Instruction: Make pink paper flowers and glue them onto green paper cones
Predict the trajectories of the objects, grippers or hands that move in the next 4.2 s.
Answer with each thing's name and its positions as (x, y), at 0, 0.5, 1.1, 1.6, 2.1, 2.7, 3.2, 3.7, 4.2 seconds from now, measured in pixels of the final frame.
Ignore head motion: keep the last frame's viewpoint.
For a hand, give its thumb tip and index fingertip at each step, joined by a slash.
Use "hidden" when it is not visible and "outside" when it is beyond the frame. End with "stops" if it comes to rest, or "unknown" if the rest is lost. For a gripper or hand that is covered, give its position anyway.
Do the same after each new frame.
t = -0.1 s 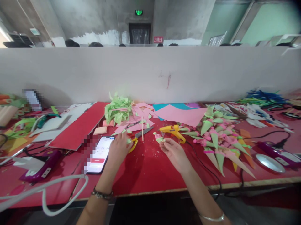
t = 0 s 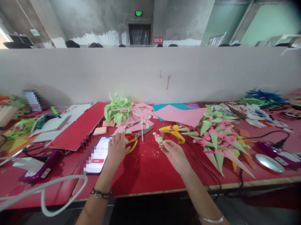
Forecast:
green paper cone with pink flower: (160, 141) (161, 143) (156, 143) (145, 142) (146, 145) (148, 148) (146, 151) (148, 152) (151, 153)
left hand: (129, 144)/(127, 133) (163, 141)/(152, 139) (158, 142)/(153, 142) (147, 144)/(143, 137) (148, 146)/(145, 138) (151, 150)/(150, 141) (149, 149)/(150, 144) (154, 154)/(152, 149) (157, 157)/(154, 146)
right hand: (166, 143)/(165, 142) (172, 144)/(172, 142) (173, 146)/(172, 143) (171, 147)/(170, 146) (172, 147)/(171, 148) (169, 148)/(169, 147) (169, 148)/(171, 147) (169, 149)/(169, 149) (164, 148)/(161, 144)

